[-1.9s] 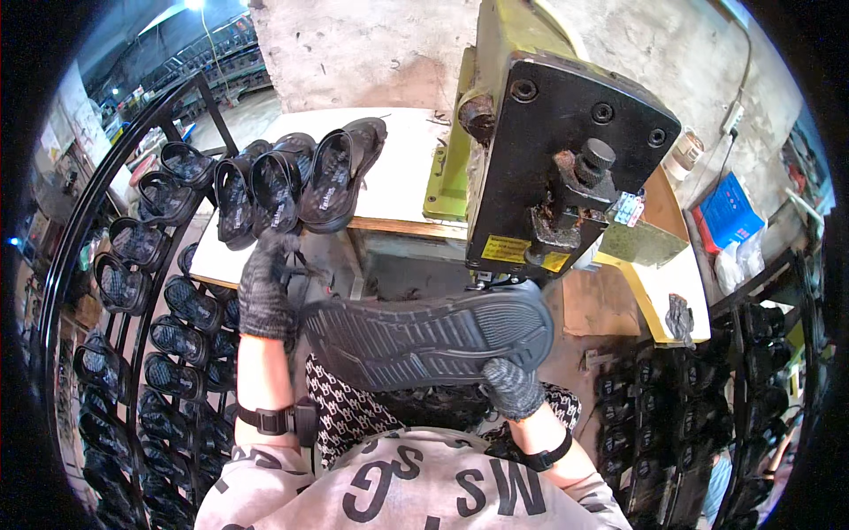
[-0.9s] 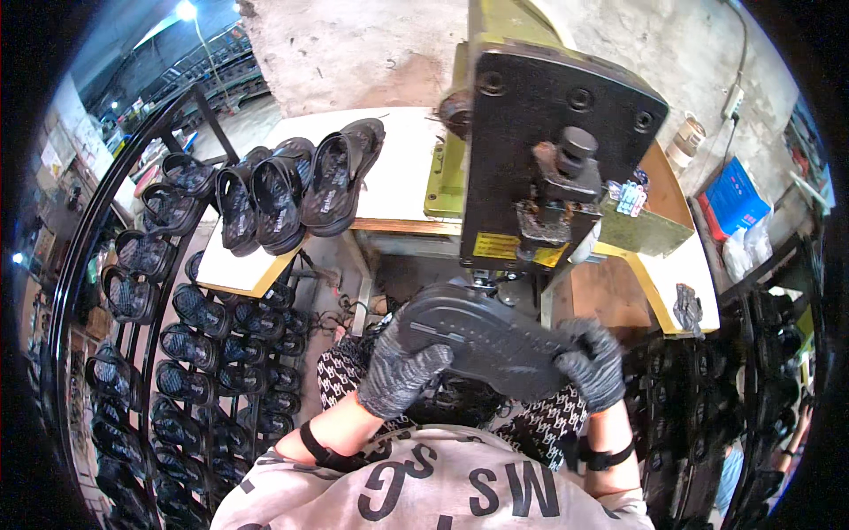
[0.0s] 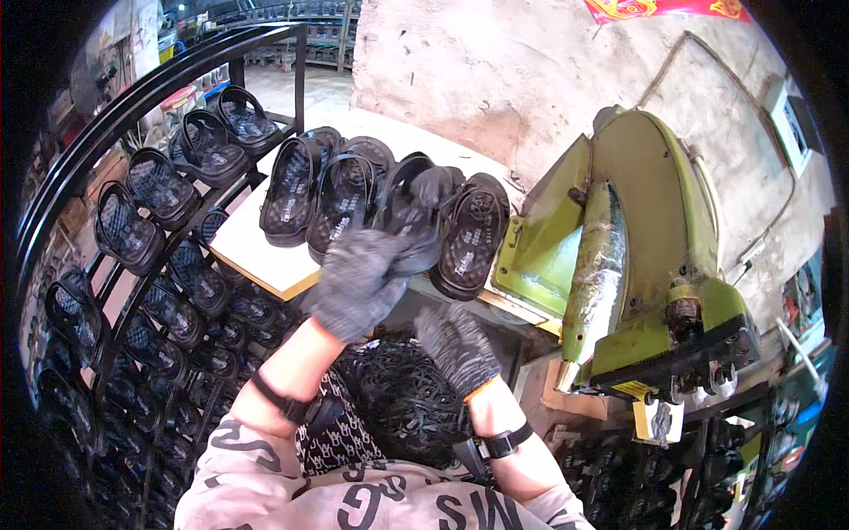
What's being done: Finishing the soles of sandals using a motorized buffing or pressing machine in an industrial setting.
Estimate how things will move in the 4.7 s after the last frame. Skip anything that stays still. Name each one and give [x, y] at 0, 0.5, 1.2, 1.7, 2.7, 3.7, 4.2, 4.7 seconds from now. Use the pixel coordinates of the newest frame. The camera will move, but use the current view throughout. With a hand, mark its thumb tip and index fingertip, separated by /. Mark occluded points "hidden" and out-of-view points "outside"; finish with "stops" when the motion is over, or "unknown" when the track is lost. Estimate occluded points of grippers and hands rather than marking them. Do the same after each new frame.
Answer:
black sandal: [409, 212] [475, 428] [547, 425] [475, 403] [522, 430] [549, 423] [505, 409] [515, 415]
left hand: [399, 277]/[410, 238] [455, 426]/[451, 386] [494, 416]/[499, 402] [395, 368]/[406, 363] [528, 435]/[540, 399] [502, 439]/[503, 389] [372, 341]/[408, 321] [524, 437]/[541, 384]
right hand: [464, 303]/[439, 299] [562, 432]/[546, 407] [641, 459]/[638, 419] [582, 440]/[563, 394] [547, 417]/[530, 407] [648, 465]/[644, 419] [533, 448]/[543, 395] [488, 440]/[505, 391]

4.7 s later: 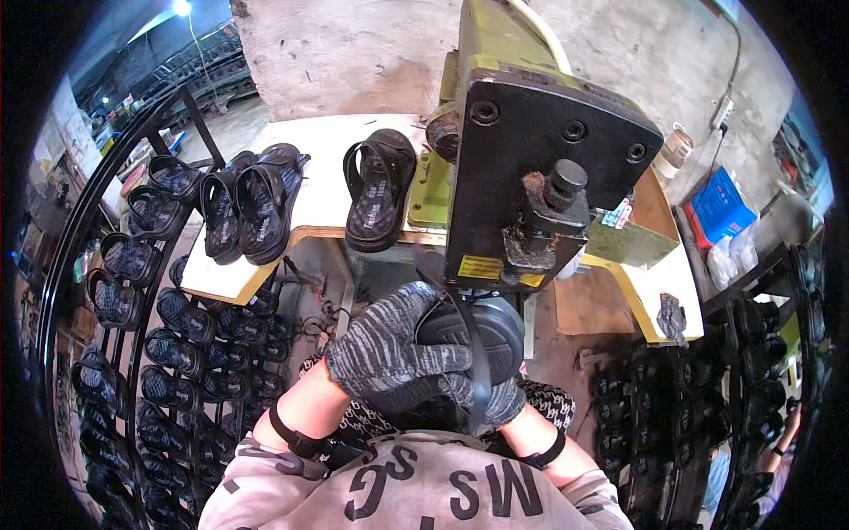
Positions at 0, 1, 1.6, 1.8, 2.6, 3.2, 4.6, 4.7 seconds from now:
black sandal: [458, 347] [465, 351] [492, 350] [500, 343] [531, 381] [450, 391] [326, 186] [326, 186]
left hand: [458, 367]/[460, 305] [457, 365]/[452, 318] [466, 368]/[466, 322] [471, 364]/[473, 326] [408, 330]/[419, 339] [355, 397]/[363, 387] [323, 303]/[320, 272] [295, 260]/[281, 230]
right hand: [434, 379]/[440, 323] [492, 387]/[506, 359] [532, 374]/[539, 326] [548, 357]/[549, 310] [549, 386]/[554, 342] [475, 388]/[478, 367] [416, 340]/[419, 342] [448, 329]/[450, 319]

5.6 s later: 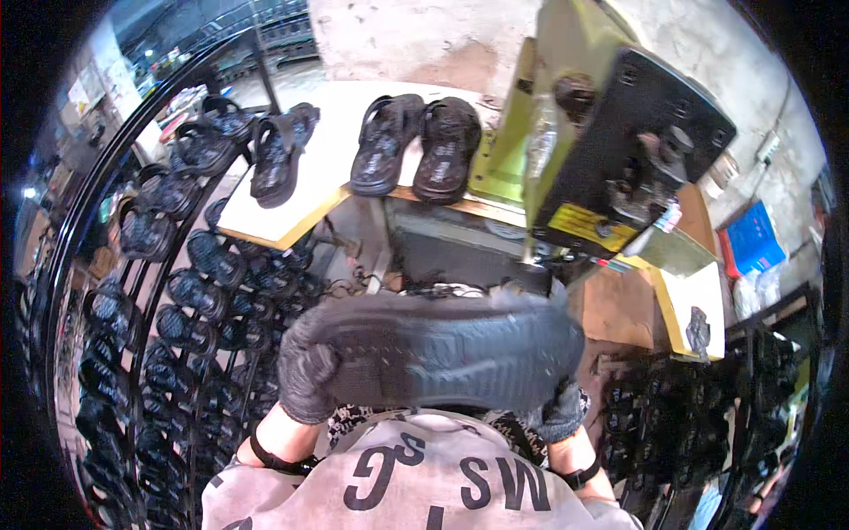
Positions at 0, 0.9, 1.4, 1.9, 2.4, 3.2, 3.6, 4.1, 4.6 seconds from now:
black sandal: [438, 352] [555, 323] [493, 320] [494, 316] [500, 328] [534, 329] [566, 328] [487, 313] [500, 317]
left hand: [330, 354]/[343, 305] [510, 365]/[529, 322] [433, 317]/[454, 298] [423, 254]/[421, 246] [495, 326]/[519, 293] [521, 353]/[549, 293] [512, 362]/[524, 302] [350, 216]/[383, 213] [513, 322]/[512, 298]
right hand: [559, 388]/[529, 351] [638, 385]/[626, 343] [590, 361]/[575, 325] [559, 339]/[555, 281] [516, 321]/[507, 286] [579, 376]/[593, 354] [685, 364]/[666, 308] [521, 349]/[527, 294] [478, 350]/[485, 287]

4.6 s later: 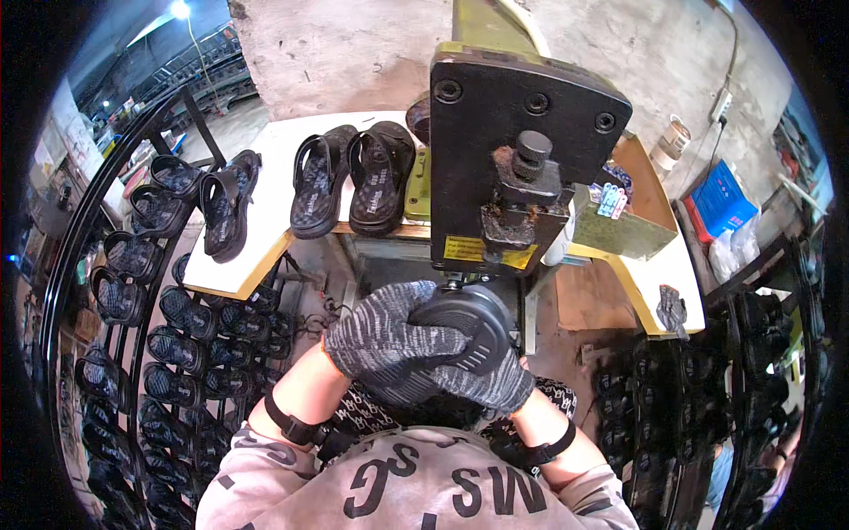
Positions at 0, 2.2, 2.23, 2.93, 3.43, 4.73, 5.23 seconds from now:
black sandal: [448, 339] [275, 194] stops
black sandal: [227, 205] [216, 255] [208, 262] [500, 363] [534, 345] [424, 348] [461, 351]
left hand: [459, 344]/[459, 318] [252, 312]/[223, 287] [247, 323]/[220, 298] [476, 402]/[495, 374] [499, 399]/[515, 361] [427, 306]/[432, 290] [457, 358]/[466, 312]
right hand: [431, 373]/[431, 311] [292, 261]/[289, 267] [286, 269]/[283, 277] [629, 387]/[607, 345] [646, 371]/[625, 328] [470, 352]/[466, 300] [465, 331]/[453, 319]

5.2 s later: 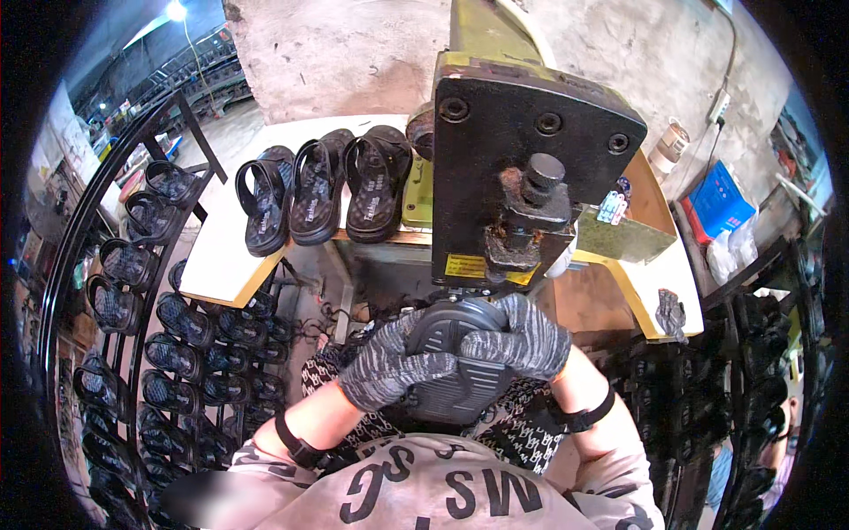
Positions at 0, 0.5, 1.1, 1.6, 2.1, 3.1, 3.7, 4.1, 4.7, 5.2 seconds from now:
black sandal: [377, 183] [377, 183] [377, 183] [377, 183] [377, 183] [377, 183] [377, 183] [377, 183] [377, 183] [384, 152]
black sandal: [267, 200] [267, 200] [267, 200] [267, 200] [267, 200] [267, 200] [267, 200] [256, 221] [253, 278] [77, 215]
black sandal: [459, 360] [469, 354] [479, 348] [411, 350] [455, 352] [392, 435] [222, 224] [216, 243] [212, 311] [31, 272]
small hang tag: hidden hidden hidden hidden hidden hidden hidden hidden [236, 303] [82, 175]
left hand: [454, 367]/[463, 320] [446, 357]/[449, 314] [395, 374]/[412, 329] [347, 293]/[347, 268] [446, 348]/[435, 322] [398, 424]/[412, 408] [244, 206]/[233, 197] [228, 224]/[225, 208] [245, 306]/[223, 281] unknown
right hand: [463, 341]/[449, 328] [514, 402]/[513, 368] [628, 400]/[602, 325] [480, 358]/[469, 302] [451, 407]/[473, 348] [436, 428]/[439, 377] [626, 235]/[641, 205] [636, 173]/[633, 152] [246, 335]/[240, 312] [346, 172]/[368, 142]

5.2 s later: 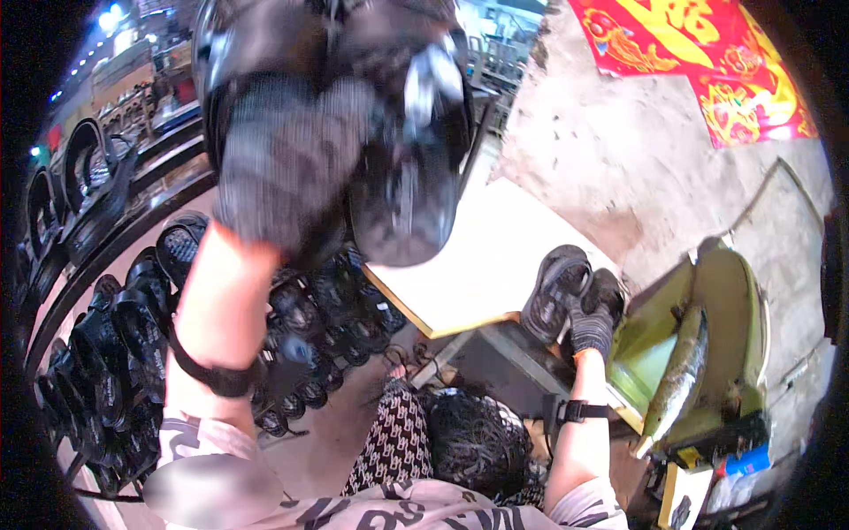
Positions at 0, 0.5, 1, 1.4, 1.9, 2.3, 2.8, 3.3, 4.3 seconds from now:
black sandal: [605, 299] [581, 174] [455, 54] [445, 59] [445, 59] [445, 59] hidden hidden hidden
black sandal: [556, 293] [522, 165] [417, 71] [406, 67] [406, 67] [406, 67] hidden hidden hidden
black sandal: [405, 119] [298, 84] [339, 76] [339, 76] [339, 76] [339, 76] hidden hidden hidden
black sandal: [265, 86] [224, 112] [228, 105] [228, 105] [228, 105] [228, 105] hidden hidden hidden
black metal shoe rack: [186, 305] [186, 305] [186, 305] [176, 335] [177, 312] [139, 343] [81, 399] stops
small hang tag: [431, 82] [292, 28] [309, 26] [309, 26] [309, 26] hidden hidden hidden hidden
pair of black sandals: [77, 192] [77, 192] [77, 192] [77, 192] [77, 192] [77, 192] [68, 203] [90, 302] [568, 315]
left hand: [338, 45]/[333, 17] [259, 54]/[240, 64] [232, 441]/[239, 428] [111, 431]/[103, 426] [107, 429]/[92, 422] [117, 439]/[108, 412] [106, 499]/[122, 495] unknown
right hand: [576, 296]/[602, 284] [558, 161]/[561, 146] [425, 41]/[438, 27] [306, 293]/[298, 295] [275, 265]/[271, 262] [304, 248]/[306, 257] [80, 171]/[110, 143] [139, 262]/[127, 216] [583, 298]/[596, 295]

